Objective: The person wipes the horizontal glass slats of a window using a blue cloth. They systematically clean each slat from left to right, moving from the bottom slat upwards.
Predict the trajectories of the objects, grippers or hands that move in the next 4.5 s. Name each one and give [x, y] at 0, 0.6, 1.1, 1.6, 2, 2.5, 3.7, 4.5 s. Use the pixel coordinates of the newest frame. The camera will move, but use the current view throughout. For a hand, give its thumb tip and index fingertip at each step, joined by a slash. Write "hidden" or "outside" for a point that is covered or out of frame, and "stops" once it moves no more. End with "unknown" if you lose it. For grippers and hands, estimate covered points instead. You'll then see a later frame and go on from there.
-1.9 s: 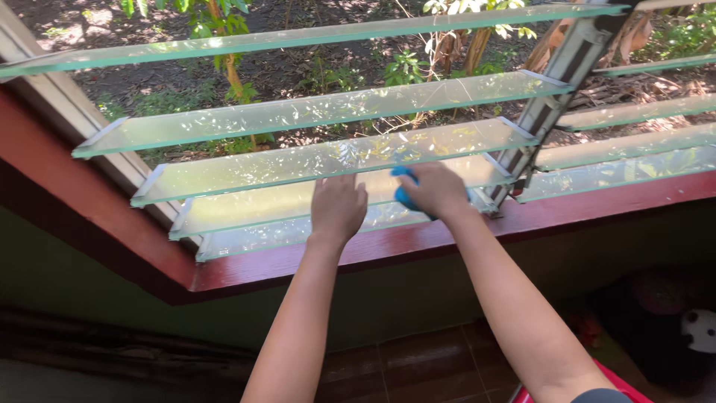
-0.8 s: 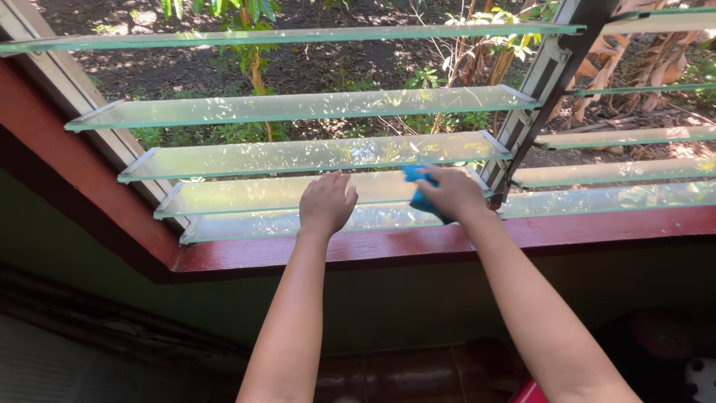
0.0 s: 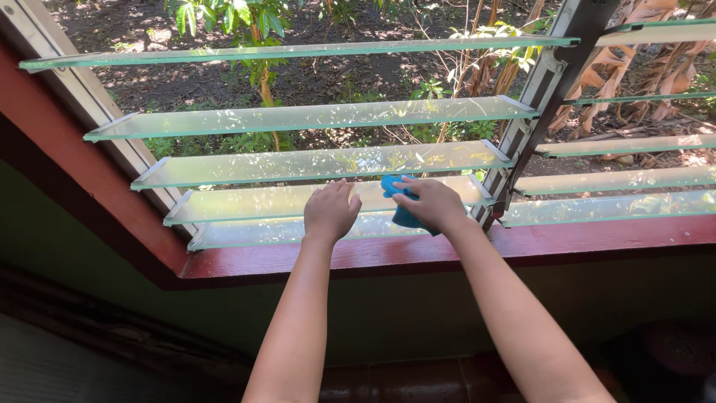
blue cloth: [403, 201] [425, 201] [428, 200] [434, 197] [425, 200] [426, 199] [433, 199] [429, 203]
right hand: [403, 195]/[404, 182] [417, 190]/[423, 185] [419, 186]/[425, 183] [425, 187]/[430, 182] [418, 193]/[420, 182] [421, 188]/[425, 180] [431, 184]/[443, 185] [421, 183]/[439, 188]

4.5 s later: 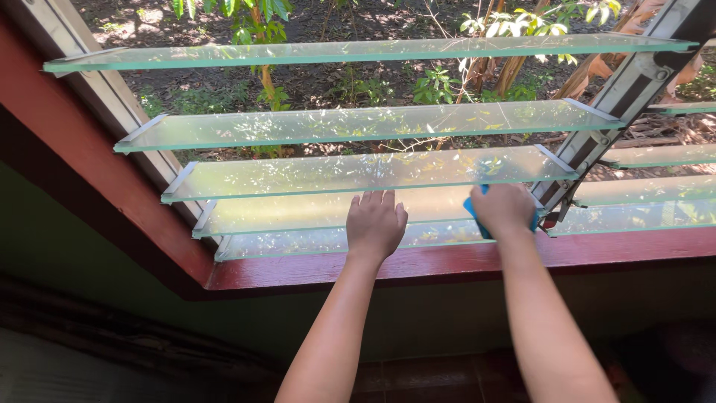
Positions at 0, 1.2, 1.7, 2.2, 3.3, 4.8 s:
blue cloth: [480, 207] [471, 208] [466, 210] [478, 209] [477, 205] [469, 209]
right hand: [473, 187]/[489, 191] [472, 193]/[481, 188] [468, 199]/[471, 186] [475, 203]/[478, 189] [476, 191]/[487, 187] [469, 202]/[471, 187]

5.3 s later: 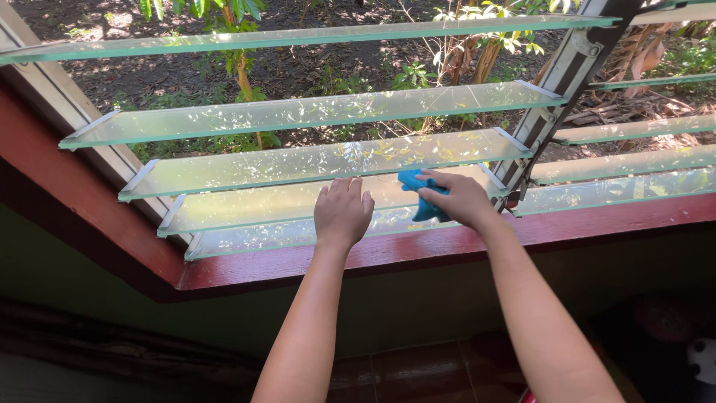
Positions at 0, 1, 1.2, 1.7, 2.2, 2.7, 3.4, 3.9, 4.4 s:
blue cloth: [424, 194] [402, 201] [409, 201] [400, 205] [380, 210] [379, 213] [361, 214] [390, 210] [389, 198]
left hand: [367, 195]/[357, 180] [366, 198]/[355, 185] [367, 199]/[354, 190] [351, 207]/[338, 185] [336, 208]/[326, 193] [341, 213]/[331, 181] [330, 209]/[336, 185] [331, 206]/[333, 190] [334, 200]/[326, 191]
right hand: [424, 194]/[424, 180] [398, 194]/[405, 188] [400, 186]/[416, 187] [395, 188]/[415, 195] [375, 195]/[393, 200] [375, 183]/[392, 174] [356, 201]/[369, 197] [384, 198]/[397, 187] [394, 189]/[410, 194]

